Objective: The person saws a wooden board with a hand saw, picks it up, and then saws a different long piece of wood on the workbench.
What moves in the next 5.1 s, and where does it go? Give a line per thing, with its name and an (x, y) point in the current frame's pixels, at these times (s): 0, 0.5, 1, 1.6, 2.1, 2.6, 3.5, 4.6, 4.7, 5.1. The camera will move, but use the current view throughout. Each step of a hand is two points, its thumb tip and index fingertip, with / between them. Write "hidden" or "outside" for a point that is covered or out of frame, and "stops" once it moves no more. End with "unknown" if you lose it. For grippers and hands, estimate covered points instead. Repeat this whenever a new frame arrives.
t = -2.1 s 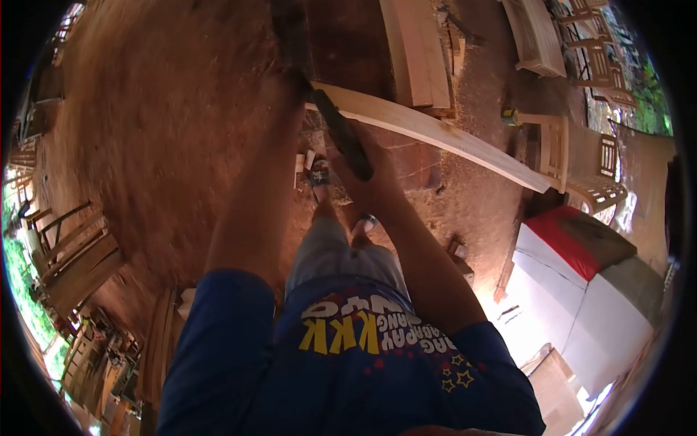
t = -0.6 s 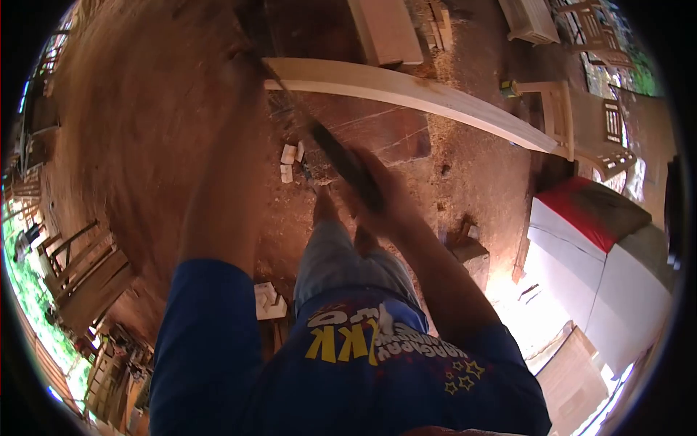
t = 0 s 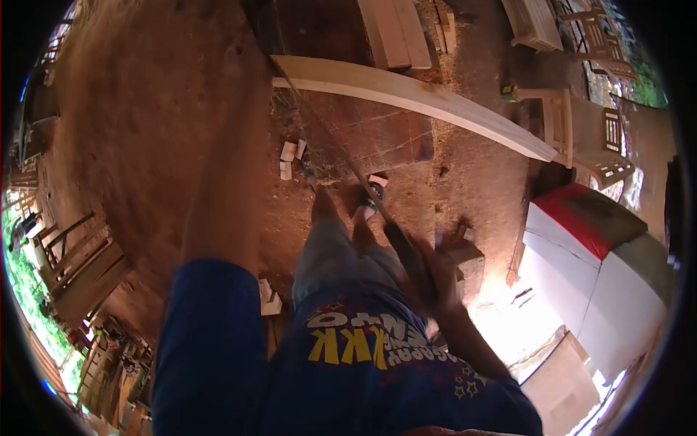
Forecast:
hand saw with dark handle: (354, 174) (358, 176) (282, 76) (280, 74) (343, 156) (364, 193) (262, 63) (281, 66) (266, 85) (264, 86)
left hand: (251, 44)/(250, 39) (255, 49)/(255, 44) (250, 50)/(250, 48) (247, 44)/(249, 40) (244, 34)/(250, 31) (252, 43)/(256, 42) (257, 45)/(257, 44) (250, 44)/(254, 39) (246, 57)/(249, 51) (250, 51)/(251, 46)
right hand: (399, 271)/(412, 234) (403, 273)/(409, 240) (312, 143)/(325, 101) (314, 144)/(328, 104) (392, 260)/(400, 225) (412, 295)/(421, 259) (294, 126)/(302, 88) (296, 121)/(306, 89) (292, 147)/(305, 105) (287, 142)/(297, 101)

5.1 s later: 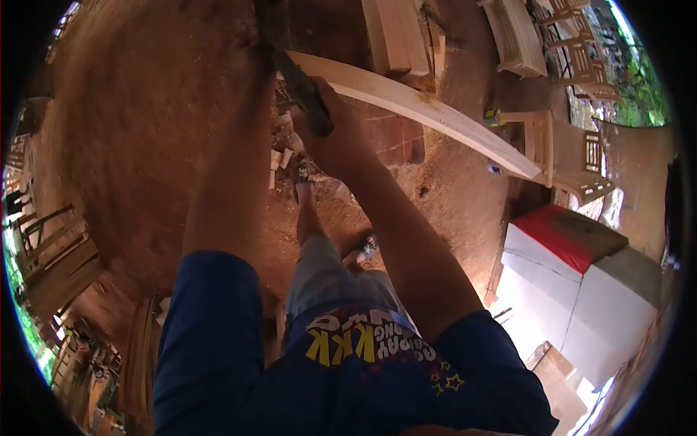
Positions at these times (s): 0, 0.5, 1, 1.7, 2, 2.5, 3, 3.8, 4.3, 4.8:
hand saw with dark handle: (281, 60) (322, 104) (306, 74) (335, 124) (301, 41) (365, 187) (317, 89) (328, 112) (298, 55) (349, 158)
left hand: (256, 44)/(258, 40) (262, 34)/(260, 31) (262, 35)/(262, 30) (256, 31)/(258, 28) (258, 34)/(259, 31) (264, 26)/(256, 26) (261, 41)/(253, 39) (262, 36)/(259, 38) (262, 34)/(260, 38) (265, 29)/(264, 31)
right hand: (295, 115)/(308, 81) (357, 186)/(361, 159) (335, 148)/(344, 117) (374, 217)/(380, 179) (311, 97)/(324, 69) (409, 289)/(417, 260) (344, 180)/(356, 144) (358, 206)/(365, 171) (314, 122)/(326, 94) (385, 258)/(393, 221)

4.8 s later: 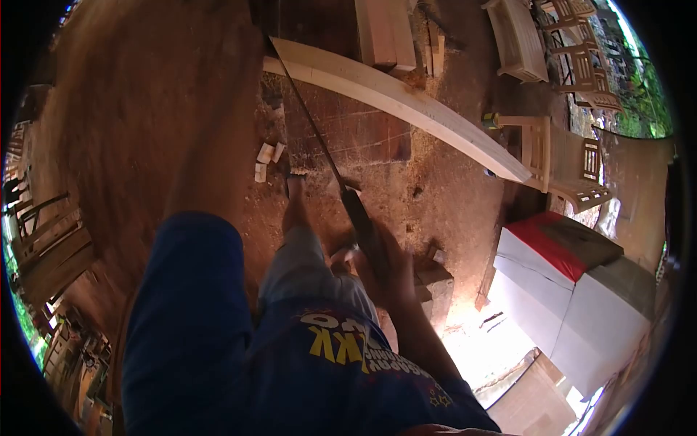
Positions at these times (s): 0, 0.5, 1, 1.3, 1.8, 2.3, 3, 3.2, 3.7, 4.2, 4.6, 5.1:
hand saw with dark handle: (325, 150) (274, 36) (335, 186) (285, 69) (308, 87) (319, 82) (351, 139) (308, 33) (358, 173) (309, 41) (366, 188) (312, 45)
left hand: (255, 23)/(255, 25) (250, 20)/(251, 24) (250, 13)/(246, 13) (251, 29)/(245, 28) (257, 35)/(260, 34) (282, 23)/(277, 25) (274, 23)/(270, 26) (275, 24)/(270, 22) (270, 19)/(264, 19) (278, 29)/(269, 26) (273, 26)/(269, 29) (271, 26)/(270, 25)
right hand: (358, 254)/(368, 216) (278, 89)/(293, 71) (373, 292)/(385, 259) (303, 154)/(321, 121) (344, 169)/(357, 136) (335, 162)/(349, 133) (379, 239)/(391, 205) (310, 88)/(330, 66) (394, 283)/(409, 251) (316, 104)/(330, 76) (401, 300)/(410, 268) (322, 108)/(335, 81)

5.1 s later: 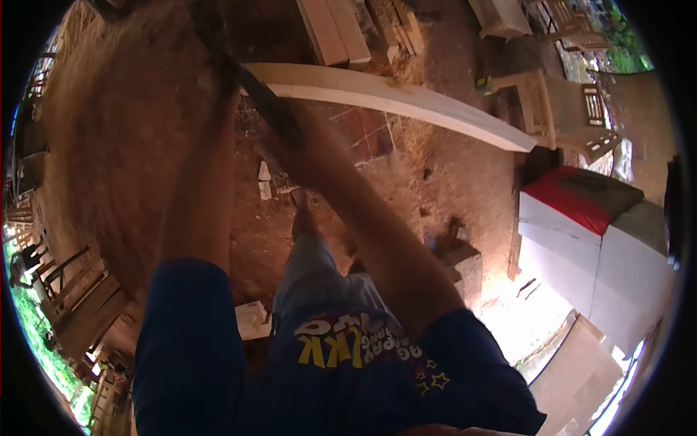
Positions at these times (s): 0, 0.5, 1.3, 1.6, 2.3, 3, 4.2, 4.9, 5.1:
hand saw with dark handle: (244, 76) (298, 141) (262, 106) (331, 181) (270, 110) (246, 74) (319, 163) (294, 143) (334, 193)
right hand: (270, 135)/(280, 102) (341, 226)/(344, 187) (298, 178)/(306, 142) (379, 283)/(381, 246) (313, 186)/(319, 152) (273, 137)/(284, 100) (360, 250)/(369, 209) (341, 235)/(349, 197) (384, 294)/(386, 260)

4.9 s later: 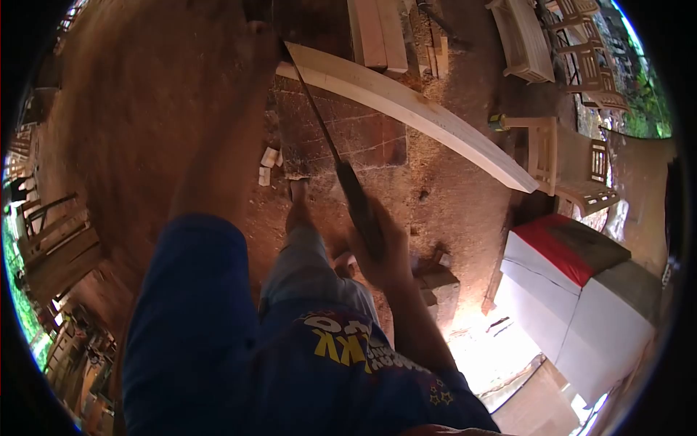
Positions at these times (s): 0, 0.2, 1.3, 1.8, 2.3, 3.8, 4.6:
hand saw with dark handle: (323, 131) (348, 189) (283, 51) (346, 187) (299, 79) (294, 58) (284, 61)
left hand: (267, 27)/(269, 24) (266, 31)/(269, 28) (265, 32)/(269, 24) (266, 31)/(270, 26) (262, 28)/(265, 23) (270, 33)/(274, 30) (268, 36)/(270, 38)
right hand: (350, 230)/(363, 195) (377, 296)/(386, 263) (296, 105)/(315, 80) (383, 303)/(389, 269) (319, 167)/(336, 134) (294, 109)/(316, 81) outside

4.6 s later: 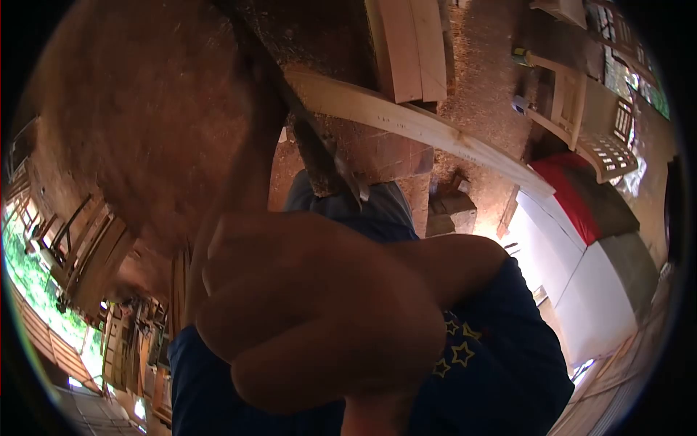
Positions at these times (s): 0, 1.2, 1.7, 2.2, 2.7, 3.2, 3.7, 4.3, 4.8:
hand saw with dark handle: (290, 96) (290, 96) (303, 82) (309, 116) (372, 186) (326, 124) (352, 151) (378, 225) (325, 137)
left hand: (259, 60)/(262, 57) (256, 64)/(262, 60) (245, 58)/(244, 48) (248, 34)/(240, 29) (239, 39)/(240, 38) (248, 32)/(251, 30) (248, 33)/(248, 33) (244, 34)/(241, 31) (256, 25)/(243, 17)
right hand: outside/(305, 367) (308, 172)/(316, 117) (324, 186)/(340, 149) (347, 233)/(357, 205) (392, 269)/(397, 252) (346, 223)/(355, 193) (368, 235)/(377, 210) (394, 305)/(407, 288) (359, 250)/(371, 222)

